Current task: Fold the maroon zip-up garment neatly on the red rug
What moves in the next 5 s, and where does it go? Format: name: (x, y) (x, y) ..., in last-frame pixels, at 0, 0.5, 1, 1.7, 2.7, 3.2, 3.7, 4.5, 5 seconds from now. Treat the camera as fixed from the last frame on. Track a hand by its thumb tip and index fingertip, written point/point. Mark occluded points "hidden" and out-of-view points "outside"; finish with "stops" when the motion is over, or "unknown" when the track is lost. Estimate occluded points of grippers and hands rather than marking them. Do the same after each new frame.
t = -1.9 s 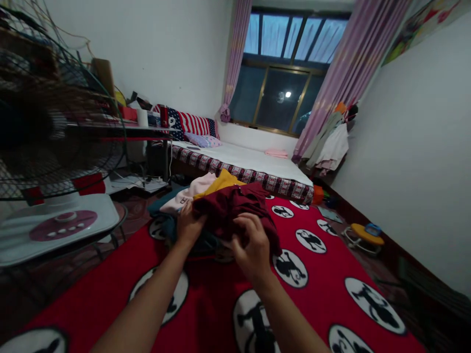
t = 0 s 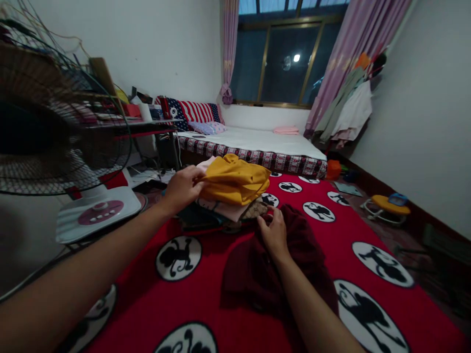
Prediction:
maroon zip-up garment: (278, 265) (278, 265) (278, 265) (278, 265) (276, 265) (274, 269) (284, 252) (297, 231) (299, 227)
pile of clothes with yellow top: (224, 191) (224, 193) (230, 184) (219, 179) (217, 183) stops
left hand: (210, 185)/(209, 182) (212, 223)/(211, 201) (202, 192)/(209, 182) (188, 177)/(194, 168) (244, 230)/(249, 228) (244, 227)/(248, 226) (243, 219)/(246, 217) (255, 236)/(254, 220) (253, 233)/(262, 228)
right hand: (260, 217)/(265, 207) (247, 224)/(258, 206) (242, 231)/(253, 206) (246, 225)/(245, 221) (284, 251)/(297, 220) (291, 261)/(294, 245) unknown

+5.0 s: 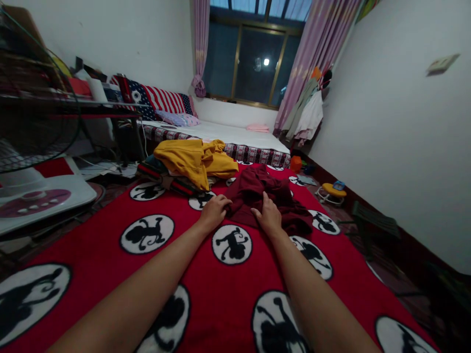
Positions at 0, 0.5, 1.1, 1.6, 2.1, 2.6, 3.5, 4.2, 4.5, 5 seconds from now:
maroon zip-up garment: (263, 198) (259, 210) (259, 210) (260, 212) (259, 213) (239, 209) (234, 213) (250, 236) (245, 248) (242, 249)
pile of clothes with yellow top: (188, 165) (188, 165) (190, 159) (197, 160) stops
left hand: (225, 209)/(233, 204) (259, 251)/(258, 252) (225, 168)/(228, 169) (236, 181)/(235, 178) (252, 219)/(255, 210) (192, 178)/(201, 173) (171, 215)/(197, 212) (164, 238)/(177, 244) (206, 214)/(211, 212) (213, 213)/(226, 209)
right hand: (252, 208)/(262, 192) (272, 200)/(285, 192) (271, 203)/(280, 195) (271, 203)/(280, 195) (273, 204)/(276, 195) (292, 197)/(304, 189) (273, 234)/(264, 216) (333, 232)/(325, 233) (303, 216)/(295, 212) (268, 204)/(270, 200)

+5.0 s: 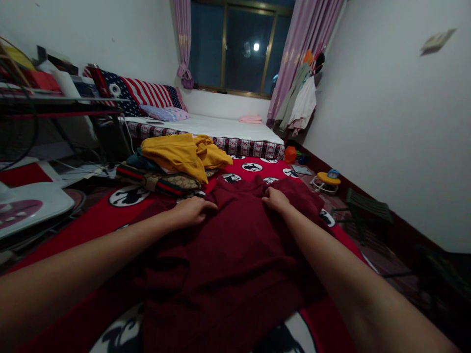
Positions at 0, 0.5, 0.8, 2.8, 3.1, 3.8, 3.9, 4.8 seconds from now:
maroon zip-up garment: (235, 250) (238, 199) (238, 204) (245, 234) (247, 237) (238, 239) (239, 242) (239, 233)
left hand: (202, 215)/(217, 209) (206, 171)/(213, 165) (196, 245)/(208, 223) (216, 190)/(219, 180) (223, 192)/(216, 180) (224, 192)/(228, 190) (221, 189)/(225, 186) (236, 195)/(229, 186)
right hand: (262, 201)/(264, 196) (270, 176)/(271, 164) (318, 235)/(302, 216) (302, 200)/(312, 194) (305, 196)/(307, 194) (259, 180)/(276, 175) (258, 182)/(267, 177) (252, 192)/(257, 185)

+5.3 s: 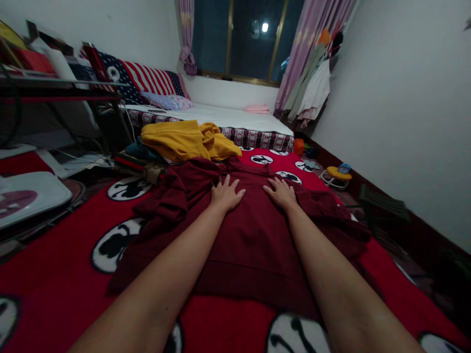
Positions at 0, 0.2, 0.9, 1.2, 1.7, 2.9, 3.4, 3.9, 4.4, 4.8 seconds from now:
maroon zip-up garment: (247, 233) (247, 233) (247, 233) (248, 232) (251, 233) (253, 232) (250, 230) (248, 224) (252, 224) (253, 226)

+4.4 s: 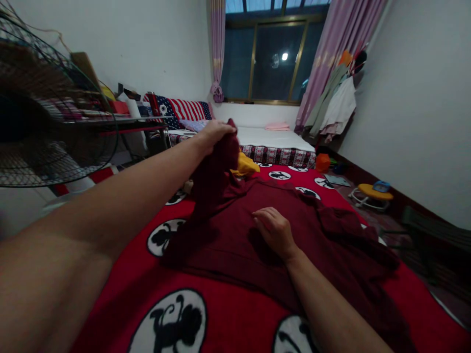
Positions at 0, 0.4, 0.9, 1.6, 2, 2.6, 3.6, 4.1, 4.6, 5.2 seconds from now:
maroon zip-up garment: (265, 230) (268, 236) (266, 235) (293, 244) (287, 243) (283, 248) (275, 245) (282, 239) (287, 241) (293, 235)
left hand: (236, 135)/(234, 134) (228, 212)/(229, 195) (193, 230)/(193, 229) (268, 246)/(265, 250) (248, 207)/(248, 212) (250, 207)/(250, 213) (250, 202)/(252, 206) (249, 222)/(252, 211) (241, 223)/(250, 216) (235, 272)/(243, 246)
right hand: (257, 219)/(252, 218) (269, 210)/(268, 206) (270, 203)/(261, 199) (304, 213)/(310, 198) (308, 209)/(305, 201) (282, 183)/(281, 180) (253, 179)/(255, 183) (260, 175)/(262, 175) (290, 195)/(288, 193) (293, 284)/(271, 267)

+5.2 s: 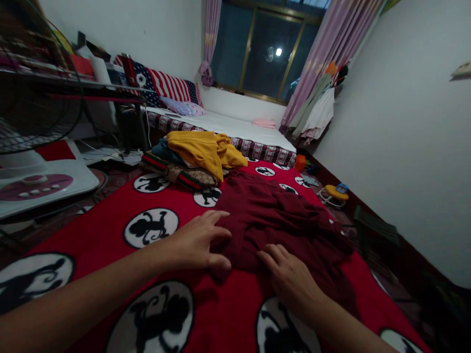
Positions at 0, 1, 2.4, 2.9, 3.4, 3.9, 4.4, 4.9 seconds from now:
maroon zip-up garment: (276, 227) (281, 229) (273, 235) (270, 233) (267, 234) (260, 235) (271, 240) (276, 239)
left hand: (225, 262)/(232, 237) (221, 224)/(224, 228) (248, 217)/(249, 215) (250, 223)/(250, 207) (249, 226)/(249, 203) (247, 221)/(245, 201) (251, 227)/(244, 202) (250, 225)/(243, 203)
right hand: (275, 270)/(256, 256) (249, 251)/(239, 245) (277, 189)/(273, 187) (265, 187)/(263, 187) (238, 174)/(239, 172) (238, 178)/(237, 173) (247, 206)/(243, 197) (296, 205)/(304, 200)

